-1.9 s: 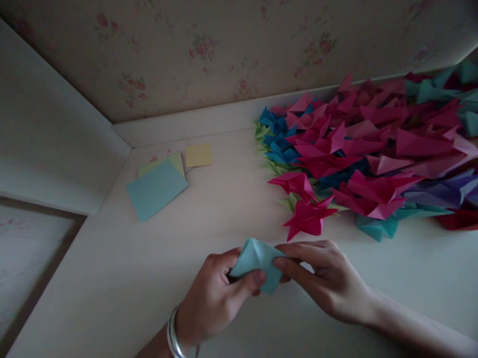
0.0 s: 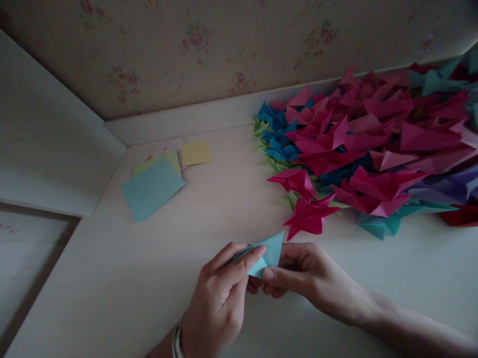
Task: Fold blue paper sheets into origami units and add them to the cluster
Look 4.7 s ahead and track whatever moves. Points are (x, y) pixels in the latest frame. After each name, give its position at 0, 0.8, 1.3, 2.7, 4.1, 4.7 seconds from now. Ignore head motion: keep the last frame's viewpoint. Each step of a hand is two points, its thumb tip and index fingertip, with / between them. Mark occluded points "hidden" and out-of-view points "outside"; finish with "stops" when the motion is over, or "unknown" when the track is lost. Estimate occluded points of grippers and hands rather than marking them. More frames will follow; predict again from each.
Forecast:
light blue origami boat: (265, 256) (266, 252) (268, 272) (262, 262) (262, 263) (272, 270)
left hand: (246, 268)/(274, 248) (248, 251)/(257, 255) (256, 269)/(264, 279) (263, 264)/(263, 251) (256, 274)/(261, 241) (257, 273)/(274, 259)
right hand: (262, 276)/(256, 283) (266, 266)/(275, 283) unknown

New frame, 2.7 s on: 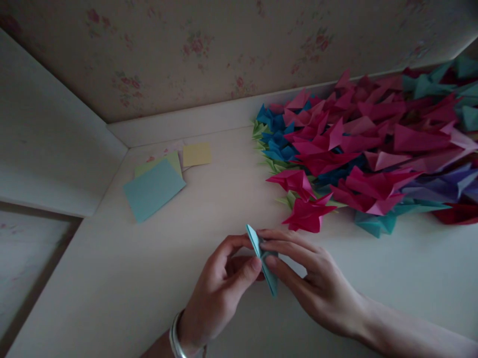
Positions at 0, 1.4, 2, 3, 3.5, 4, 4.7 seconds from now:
light blue origami boat: (261, 259) (261, 259) (270, 265) (262, 260) (261, 261) (266, 267) (264, 263)
left hand: (261, 260)/(262, 248) (255, 270)/(260, 237) (256, 269)/(272, 254) (251, 263)/(253, 229) (240, 266)/(260, 252) (255, 281)/(275, 255) (264, 275)/(267, 258)
right hand: (270, 261)/(256, 251) (279, 272)/(253, 235) (290, 268)/(267, 237) (287, 258)/(264, 248) (285, 267)/(263, 248) (280, 269)/(265, 253) (278, 273)/(273, 266)

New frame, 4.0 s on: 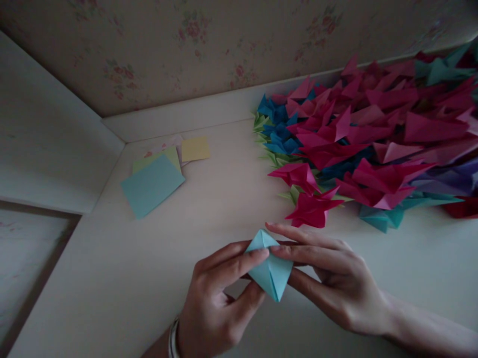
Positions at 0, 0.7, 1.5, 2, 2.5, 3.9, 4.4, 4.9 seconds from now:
light blue origami boat: (269, 265) (267, 261) (268, 251) (266, 252) (266, 275) (261, 271) (270, 239) (269, 243)
left hand: (258, 278)/(279, 253) (267, 273)/(270, 256) (257, 268)/(249, 248) (259, 252)/(253, 237) (261, 258)/(262, 260) (247, 247)/(251, 263) (261, 260)/(267, 245) (259, 258)/(260, 243)
right hand: (284, 266)/(268, 250) (282, 271)/(277, 263) (280, 258)/(278, 252) (272, 258)/(260, 243) (269, 261)/(256, 265) (255, 282)/(257, 291) (270, 248)/(263, 241) (290, 248)/(268, 225)

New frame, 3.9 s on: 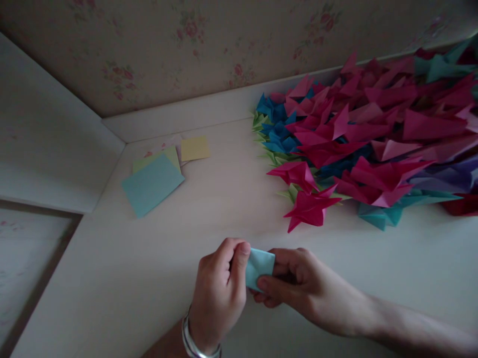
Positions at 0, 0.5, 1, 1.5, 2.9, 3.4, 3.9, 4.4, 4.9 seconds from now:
light blue origami boat: (259, 268) (268, 237) (267, 240) (270, 236) (284, 240) (275, 240) (286, 247) (275, 227) (272, 232)
left hand: (246, 244)/(249, 260) (259, 258)/(265, 242) (257, 256)/(258, 241) (259, 235)/(263, 231) (263, 245)/(289, 230) (274, 237)/(286, 249) (273, 249)/(273, 238) (268, 230)/(278, 233) (271, 236)/(277, 257)
right hand: (253, 279)/(255, 288) (267, 246)/(261, 239) (288, 245)/(266, 223) (285, 240)/(270, 228) (286, 220)/(277, 219) (285, 238)/(278, 242) (298, 235)/(291, 236) (287, 224)/(282, 244) (278, 229)/(273, 241)

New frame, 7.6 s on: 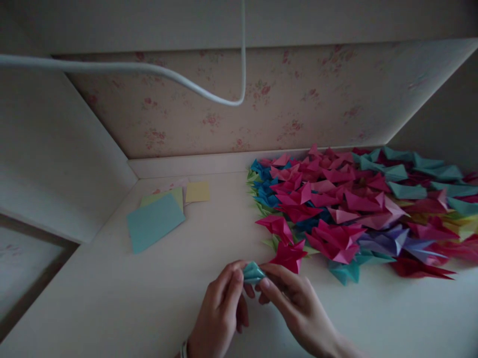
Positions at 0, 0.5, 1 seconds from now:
right hand: (260, 280)/(251, 282) (265, 274)/(257, 278) (267, 274)/(263, 284)

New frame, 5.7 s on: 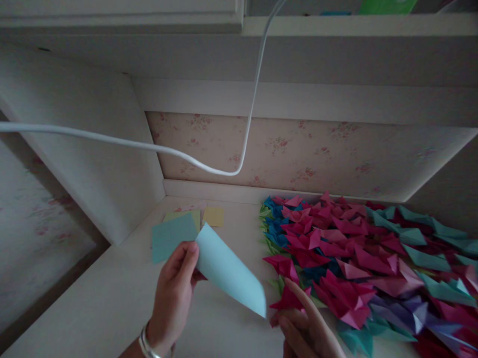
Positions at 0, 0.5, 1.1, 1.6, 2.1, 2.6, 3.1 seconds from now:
light blue paper sheet: (230, 271) (262, 286) (260, 313) (259, 319) (261, 314) (265, 291) (265, 287)
left hand: (195, 244)/(201, 260) (227, 275)/(229, 285) (238, 314)/(244, 299) (237, 312)/(239, 294) (223, 297)/(236, 296) (239, 317)/(237, 298) (236, 296)/(237, 307)
right hand: (288, 314)/(286, 282) (296, 312)/(300, 278) (292, 322)/(283, 302) (284, 335)/(277, 307) (289, 316)/(278, 312) (290, 300)/(289, 317) (294, 296)/(293, 317)

